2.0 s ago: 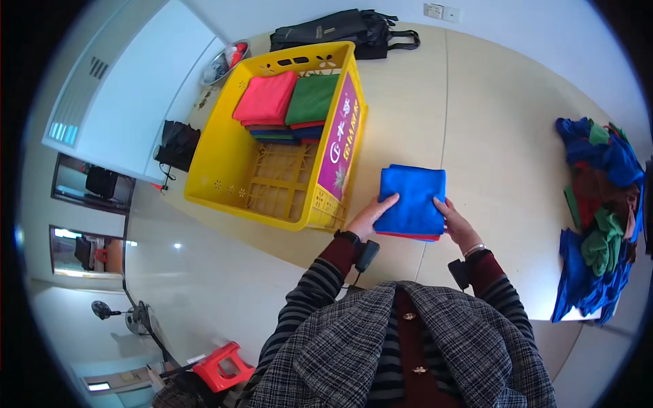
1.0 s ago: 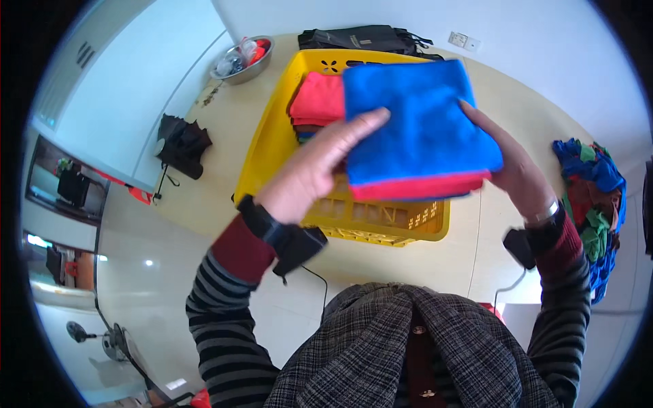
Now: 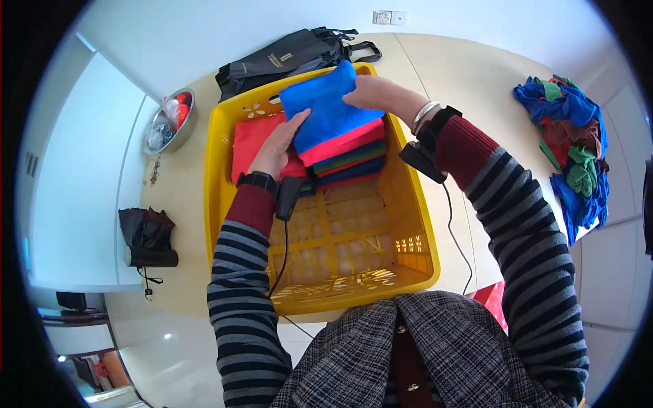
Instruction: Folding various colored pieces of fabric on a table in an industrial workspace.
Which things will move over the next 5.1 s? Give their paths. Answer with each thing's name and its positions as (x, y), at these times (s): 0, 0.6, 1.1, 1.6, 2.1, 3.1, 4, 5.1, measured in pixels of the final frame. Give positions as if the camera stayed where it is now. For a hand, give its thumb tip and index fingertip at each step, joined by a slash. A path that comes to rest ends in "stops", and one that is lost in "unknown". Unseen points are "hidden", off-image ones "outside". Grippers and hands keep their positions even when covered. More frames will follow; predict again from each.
stack of folded blue and red cloths: (331, 112) (341, 117) (337, 109) (339, 109) (330, 112) (309, 105) (348, 107) (348, 107)
right hand: (339, 94)/(346, 82) (328, 110)/(339, 88) (413, 80)/(409, 67) (514, 274)/(507, 270) (506, 274)/(499, 270) (491, 290)/(485, 288) (512, 263)/(507, 261) (514, 247)/(517, 243)

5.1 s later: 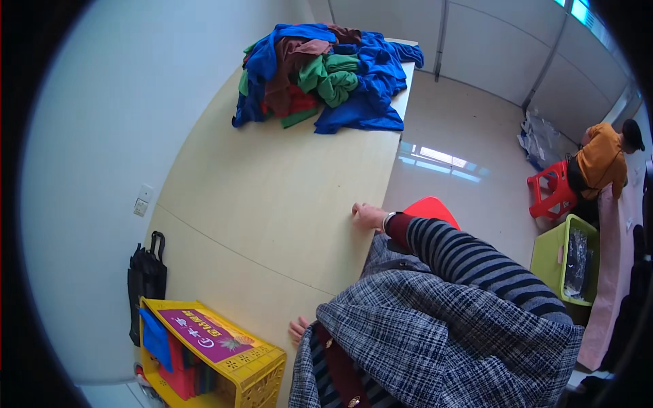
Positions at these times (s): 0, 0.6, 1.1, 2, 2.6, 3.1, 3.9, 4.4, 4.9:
blue towel: (270, 49) (270, 49) (270, 49) (270, 49) (270, 49) (278, 44) (343, 89) (306, 50) (315, 146)
brown towel: (291, 63) (291, 63) (291, 63) (291, 63) (291, 63) (309, 54) (411, 71) stops
left hand: (309, 328)/(300, 320) (328, 309)/(300, 309) (324, 295)/(303, 303) (312, 303)/(295, 304) (282, 100)/(264, 92) (285, 62)/(275, 58) (360, 83)/(361, 76) (313, 33)/(309, 31) (282, 148)/(277, 147)
right hand: (354, 222)/(357, 212) (362, 203)/(367, 199) (365, 164)/(368, 162) (366, 157)/(367, 155) (381, 136)/(383, 136) (382, 141)/(383, 138) (379, 136)/(381, 136) stops

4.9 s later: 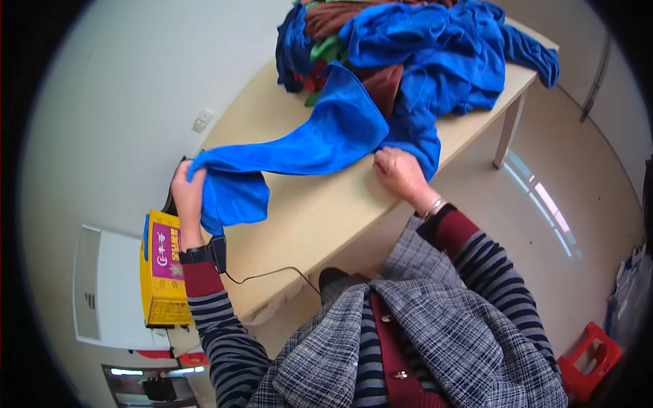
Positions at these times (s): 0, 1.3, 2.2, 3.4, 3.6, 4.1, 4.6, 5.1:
blue towel: (301, 148) (324, 180) (301, 202) (246, 221) (256, 226) (237, 200) (278, 225) (262, 251)
left hand: (201, 168)/(202, 164) (199, 315)/(199, 312) (226, 274)/(225, 273) (148, 283)/(152, 274) (151, 282)/(154, 273) (145, 274)/(146, 266) (215, 315)/(217, 309) (172, 325)/(172, 317)
right hand: (379, 164)/(384, 166) (375, 122)/(375, 121) (354, 103)/(348, 95) (293, 73)/(292, 69) (311, 65)/(312, 63) (300, 46)/(299, 48) (377, 159)/(372, 160) (348, 100)/(339, 96)

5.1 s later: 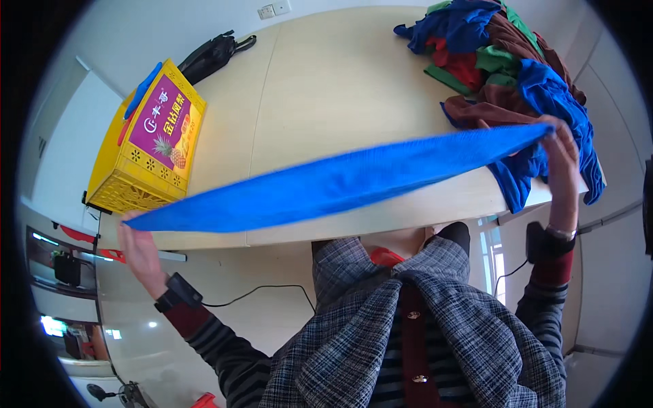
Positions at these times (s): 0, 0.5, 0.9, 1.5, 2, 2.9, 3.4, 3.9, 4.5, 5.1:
blue towel: (342, 184) (326, 182) (336, 184) (367, 204) (374, 200) (359, 192) (345, 198) (382, 93) (343, 108) (266, 126)
left hand: (128, 226)/(133, 212) (175, 155)/(178, 151) (222, 127)/(226, 128) (362, 167)/(355, 172) (368, 177)/(363, 178) (336, 151)/(333, 154) (309, 134)/(306, 135) (231, 45)/(228, 48) (184, 58)/(197, 51) (145, 67)/(152, 65)
right hand: (547, 131)/(539, 119) (457, 88)/(455, 89) (408, 104)/(404, 104) (373, 167)/(372, 166) (384, 176)/(387, 171) (381, 197)/(386, 188) (390, 204)/(392, 191) (509, 81)/(508, 72) (443, 39)/(443, 31) (364, 118)/(362, 107)

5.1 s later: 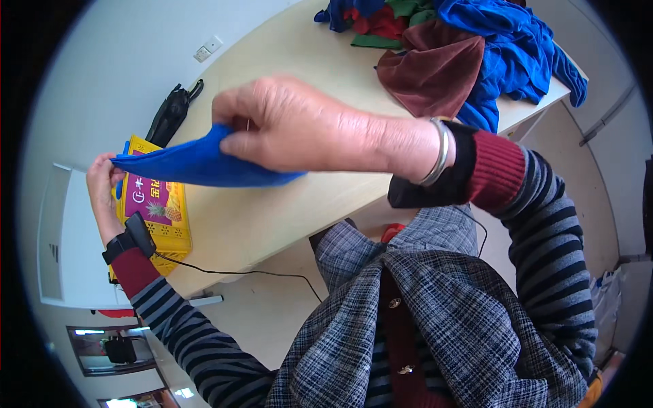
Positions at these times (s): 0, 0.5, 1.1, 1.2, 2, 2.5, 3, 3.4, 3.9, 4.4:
blue towel: (209, 163) (282, 142) (333, 138) (334, 138) (331, 140) (336, 140) (339, 147) (335, 143) stops
left hand: (112, 156)/(117, 151) (224, 56)/(230, 50) (278, 202)/(276, 206) (284, 193)/(280, 198) (277, 206)/(268, 205) (289, 195)/(280, 205) (281, 206)/(280, 213) (282, 205)/(281, 212) (289, 212)/(286, 223) (293, 213)/(292, 222)
right hand: (229, 138)/(231, 127) (352, 153)/(352, 153) (403, 145)/(407, 140) (404, 146)/(408, 140) (402, 149)/(405, 145) (405, 149)/(407, 144) (411, 157)/(413, 154) (399, 150)/(406, 147) (403, 142)/(411, 142) (404, 141)/(409, 144)

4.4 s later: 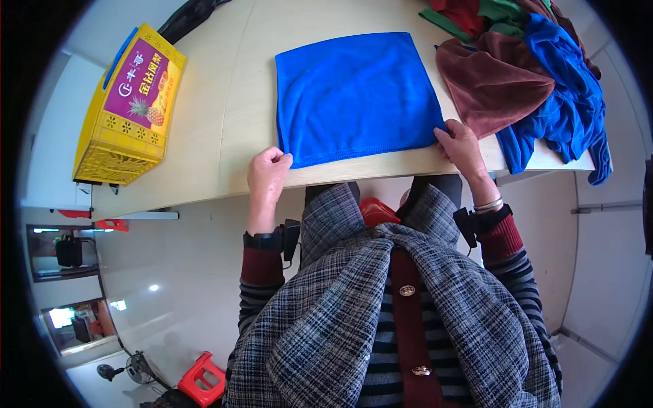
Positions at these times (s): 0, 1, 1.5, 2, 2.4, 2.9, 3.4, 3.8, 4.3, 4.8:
blue towel: (356, 99) (345, 112) (341, 115) stops
left hand: (288, 155)/(283, 165) (269, 176)/(264, 162) (255, 168)/(251, 147) (288, 155)/(281, 135) (305, 155)/(296, 135) (312, 145)/(302, 126) (303, 91)/(300, 74) (311, 80)/(307, 66) (326, 77)/(320, 56) (316, 116)/(314, 87)
right hand: (435, 129)/(437, 135) (436, 153)/(443, 155) (407, 145)/(406, 138) (339, 119)/(325, 102) (285, 83)/(281, 69) (289, 86)/(287, 69) (296, 132)/(291, 105) (351, 182)/(336, 162) (366, 82)/(379, 59) (353, 123)/(365, 90)

